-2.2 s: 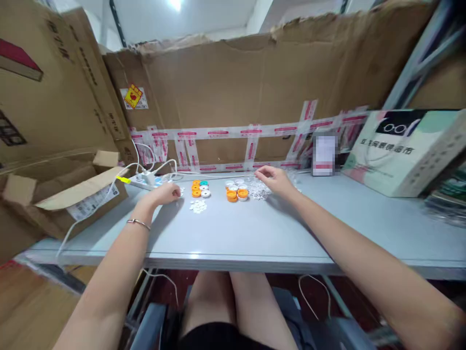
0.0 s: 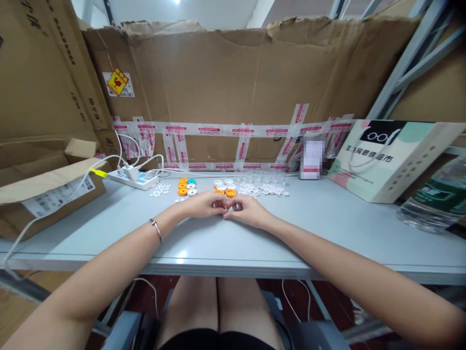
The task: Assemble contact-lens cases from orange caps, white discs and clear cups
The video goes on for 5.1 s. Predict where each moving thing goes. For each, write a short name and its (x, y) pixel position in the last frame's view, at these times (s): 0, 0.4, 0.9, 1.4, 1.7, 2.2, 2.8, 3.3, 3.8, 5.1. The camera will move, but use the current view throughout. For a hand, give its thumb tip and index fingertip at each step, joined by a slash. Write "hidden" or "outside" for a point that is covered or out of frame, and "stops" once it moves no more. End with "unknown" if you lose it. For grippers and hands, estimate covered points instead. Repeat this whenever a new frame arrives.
white round disc: (192, 192) (192, 192) (192, 192) (211, 193) (222, 194) (231, 207) (229, 211) stops
small white ring: hidden hidden hidden hidden hidden hidden hidden hidden (163, 200) (173, 196)
left hand: (226, 212)/(225, 213) (223, 206)/(225, 207) (187, 189)/(188, 188) (189, 193)/(191, 196) (216, 196)/(217, 199) (226, 207)/(228, 213) (193, 177)/(195, 179) (155, 200)/(157, 200) (160, 203)/(160, 203) (172, 198)/(172, 199)
right hand: (225, 217)/(226, 212) (227, 215)/(228, 213) (228, 214)/(229, 211) (228, 206)/(230, 206) (234, 194)/(234, 199) (233, 203)/(234, 204) (234, 206)/(234, 207) (234, 206)/(233, 208) (233, 207)/(232, 208) (227, 217)/(227, 211)

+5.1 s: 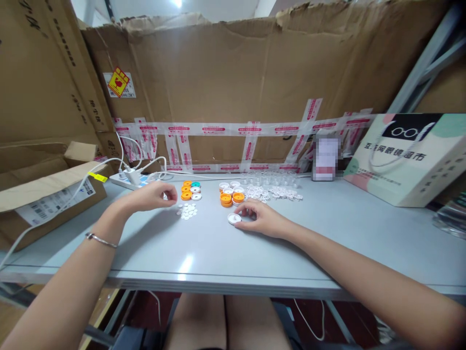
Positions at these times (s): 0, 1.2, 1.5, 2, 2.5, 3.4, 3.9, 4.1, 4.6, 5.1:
small white ring: (175, 201) hidden hidden hidden (233, 216) (235, 217) hidden hidden hidden hidden
left hand: (175, 204)/(175, 205) (237, 208)/(242, 208) (233, 213)/(239, 212) (233, 216)/(238, 218) (229, 220)/(233, 220) (232, 221)/(234, 219) (231, 220)/(235, 219) stops

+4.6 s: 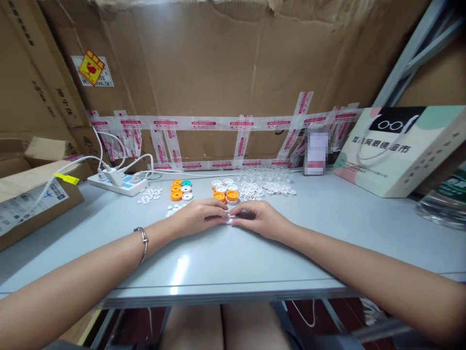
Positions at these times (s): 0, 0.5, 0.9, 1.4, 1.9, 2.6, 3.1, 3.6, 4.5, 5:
small white insert: hidden hidden hidden hidden hidden (173, 207) (225, 218) (224, 219) (224, 220) hidden
left hand: (225, 221)/(230, 221) (224, 218)/(230, 218) (223, 219)/(230, 221) (202, 192)/(208, 190) (165, 208)/(172, 208) (165, 207)/(171, 209) (224, 220)/(227, 221) (224, 220)/(222, 221) (226, 224)/(219, 223) (200, 196)/(198, 197)

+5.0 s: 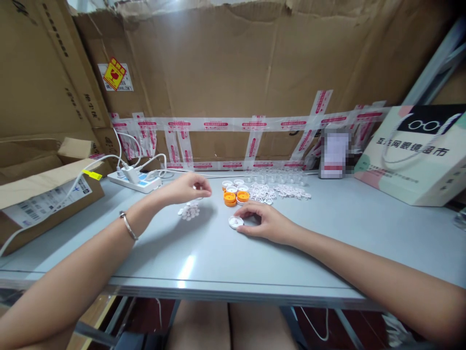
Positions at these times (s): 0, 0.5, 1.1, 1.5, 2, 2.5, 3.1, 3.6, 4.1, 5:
small white insert: hidden hidden (196, 210) (212, 202) (240, 209) (242, 221) (242, 224) (242, 226) (241, 223) hidden
left hand: (211, 196)/(210, 196) (182, 206)/(188, 207) (191, 211)/(193, 213) (210, 204)/(212, 207) (240, 216)/(239, 209) (245, 239)/(234, 224) stops
right hand: (238, 230)/(234, 221) (238, 231)/(233, 216) (238, 220)/(234, 213) (244, 207)/(239, 204) (245, 211)/(241, 210) (245, 221)/(242, 225) (247, 226)/(242, 230) (248, 228)/(243, 232) (249, 225)/(242, 227) (246, 234)/(239, 230)

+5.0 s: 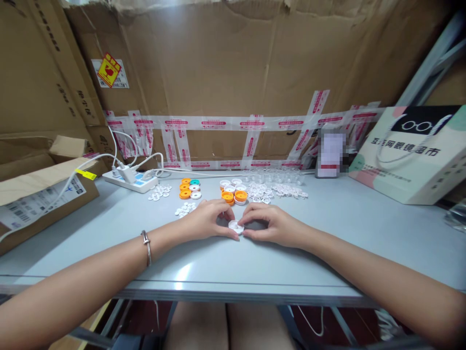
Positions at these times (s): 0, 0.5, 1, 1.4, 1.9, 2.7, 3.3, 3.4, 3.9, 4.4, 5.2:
orange cap: (228, 196) (228, 196) (226, 193) (227, 207) (234, 217) (234, 217) (234, 216) (234, 216) (238, 221) stops
left hand: (241, 240)/(232, 224) (232, 207)/(226, 200) (232, 197)/(226, 185) (228, 213)/(234, 202) (233, 222)/(236, 214) (232, 220)/(238, 216) (233, 218)/(238, 215) (233, 219)/(237, 215) (241, 228)/(242, 220) (240, 230)/(239, 224) (242, 231)/(240, 224)
right hand: (244, 234)/(237, 230) (242, 232)/(238, 226) (242, 235)/(238, 218) (240, 236)/(235, 217) (239, 234)/(235, 223) stops

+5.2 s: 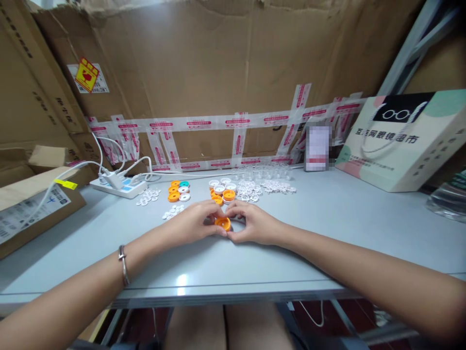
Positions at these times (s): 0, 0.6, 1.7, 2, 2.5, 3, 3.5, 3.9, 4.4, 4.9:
white round disc: hidden (226, 207) (228, 206) (229, 210) (230, 207) (228, 208) (229, 207) (221, 201) (229, 207) (247, 218)
orange cap: (223, 224) (221, 206) (221, 204) (222, 208) (222, 205) (221, 204) (223, 201) (217, 191) (207, 197) (212, 225)
left hand: (227, 232)/(225, 225) (223, 214)/(226, 201) (224, 211)/(225, 196) (223, 214)/(229, 202) (222, 212)/(229, 198) (223, 212)/(226, 199) (222, 210)/(229, 194) (214, 195)/(223, 185) (206, 201)/(217, 187) (214, 230)/(221, 223)
right hand: (227, 235)/(221, 225) (224, 215)/(223, 203) (229, 203)/(224, 201) (229, 206)/(223, 205) (231, 202)/(224, 200) (230, 203)/(224, 201) (231, 202)/(227, 198) (226, 198)/(225, 191) (235, 208)/(233, 204) (249, 221)/(250, 214)

